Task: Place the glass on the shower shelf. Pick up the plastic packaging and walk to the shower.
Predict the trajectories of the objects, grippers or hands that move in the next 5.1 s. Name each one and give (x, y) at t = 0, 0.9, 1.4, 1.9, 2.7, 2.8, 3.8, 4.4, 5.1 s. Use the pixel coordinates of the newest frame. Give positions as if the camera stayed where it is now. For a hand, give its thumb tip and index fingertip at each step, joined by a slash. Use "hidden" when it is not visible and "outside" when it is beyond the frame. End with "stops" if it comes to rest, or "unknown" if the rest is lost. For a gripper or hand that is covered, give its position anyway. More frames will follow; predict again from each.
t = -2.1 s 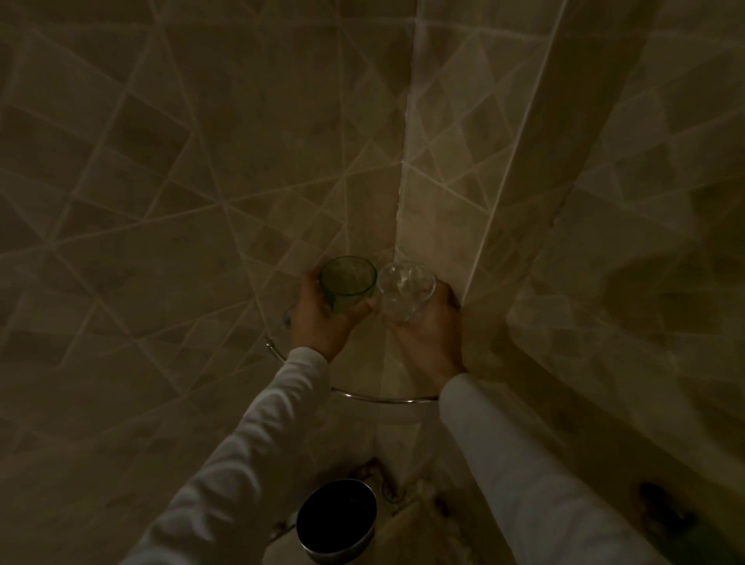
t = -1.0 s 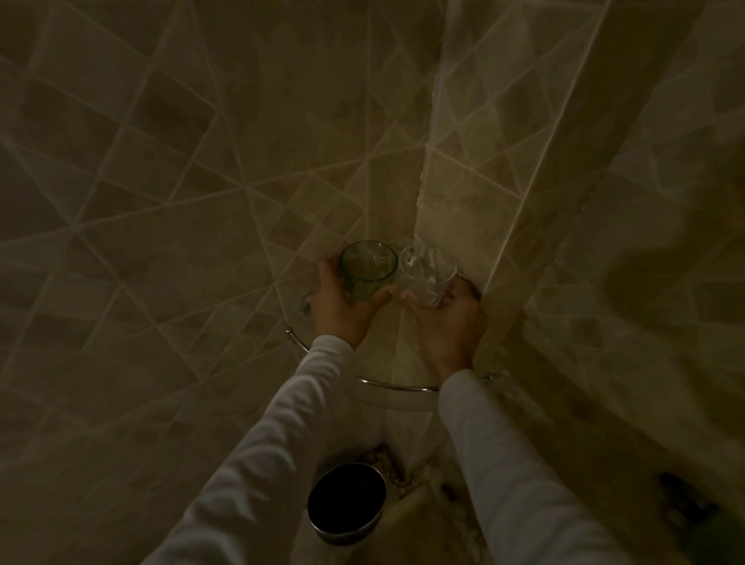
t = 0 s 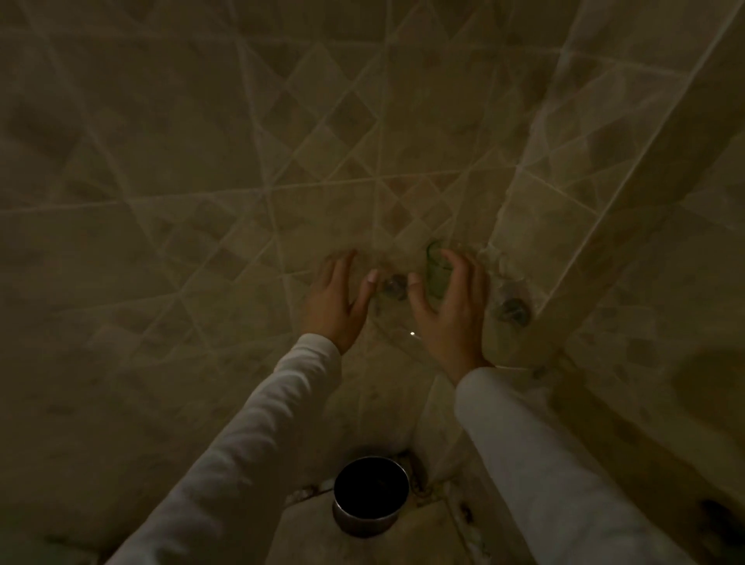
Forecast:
left hand: (374, 273)/(353, 252) outside unknown
right hand: (416, 278)/(442, 254) outside unknown

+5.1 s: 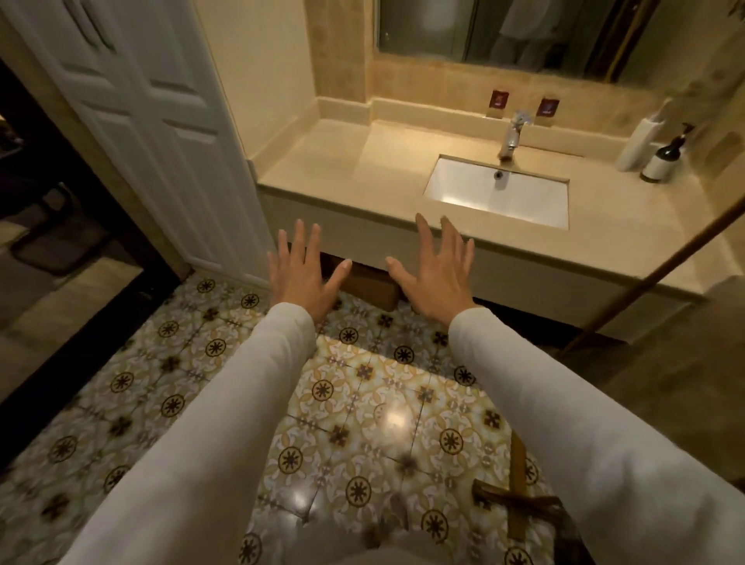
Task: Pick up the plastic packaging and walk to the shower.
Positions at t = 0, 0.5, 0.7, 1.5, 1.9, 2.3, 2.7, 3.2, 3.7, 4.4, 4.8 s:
clear plastic packaging: (329, 157) (329, 157) (329, 157) (329, 157) (329, 157) (334, 157) (339, 133) (335, 119) (337, 114) (350, 93) (347, 96)
left hand: (345, 261)/(313, 227) (311, 182)/(287, 164) (293, 147)/(273, 132) (301, 124)/(287, 120) (313, 137)/(298, 137) (318, 140)/(304, 145) (319, 125)/(316, 128) (331, 103)/(330, 101) (323, 104)/(310, 109) (329, 66)/(330, 69) (330, 65)/(329, 79)
right hand: (392, 256)/(421, 216) (347, 173)/(366, 148) (330, 146)/(349, 123) (341, 116)/(357, 109) (350, 131)/(368, 132) (353, 130)/(363, 140) (368, 110)/(364, 112) (337, 71)/(340, 69) (340, 67)/(357, 73) (371, 62)/(395, 83) (371, 78)/(374, 88)

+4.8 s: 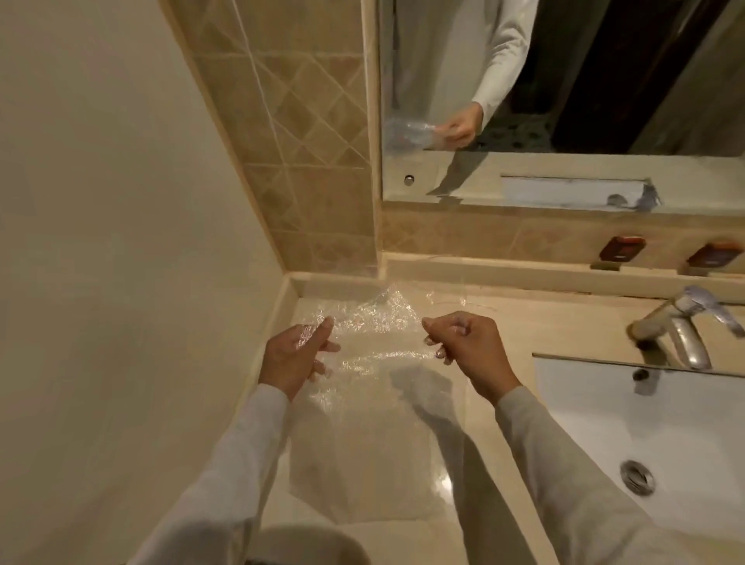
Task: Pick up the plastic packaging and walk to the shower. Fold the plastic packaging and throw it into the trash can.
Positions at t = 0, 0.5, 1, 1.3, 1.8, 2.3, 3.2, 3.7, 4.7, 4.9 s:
clear plastic packaging: (380, 367) (394, 351) (510, 417) outside outside hidden hidden hidden hidden hidden
left hand: (329, 318)/(328, 334) (334, 296)/(337, 310) (458, 352)/(451, 345) (648, 514)/(656, 494) outside unknown
right hand: (425, 321)/(431, 333) (461, 364)/(456, 366) (610, 497)/(589, 495) outside unknown

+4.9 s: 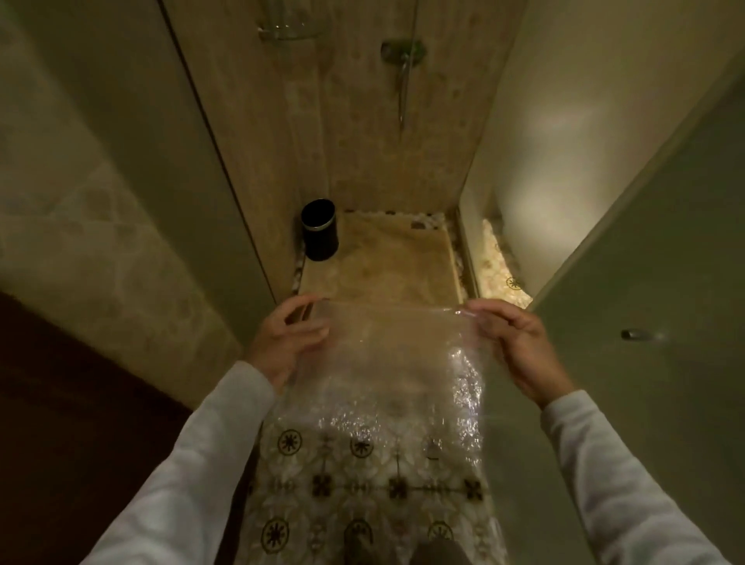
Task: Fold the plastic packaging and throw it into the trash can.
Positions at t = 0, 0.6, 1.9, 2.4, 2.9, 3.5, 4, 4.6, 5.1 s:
clear plastic packaging: (387, 390) (407, 236) (421, 99) (422, 64) (436, 55) (402, 62) (364, 60) (327, 93) (323, 168)
left hand: (328, 337)/(325, 303) (361, 223)/(361, 205) (388, 84)/(388, 88) (386, 69)/(383, 64) (419, 72)/(415, 75) (390, 65)/(391, 54) (354, 61)/(355, 52) (327, 96)/(322, 99) (332, 171)/(331, 174)
right hand: (478, 323)/(467, 304) (453, 220)/(452, 217) (461, 100)/(457, 92) (466, 47)/(458, 49) (434, 50)/(435, 50) (396, 58)/(391, 51) (354, 52)/(345, 42) (327, 85)/(324, 94) (333, 166)/(329, 166)

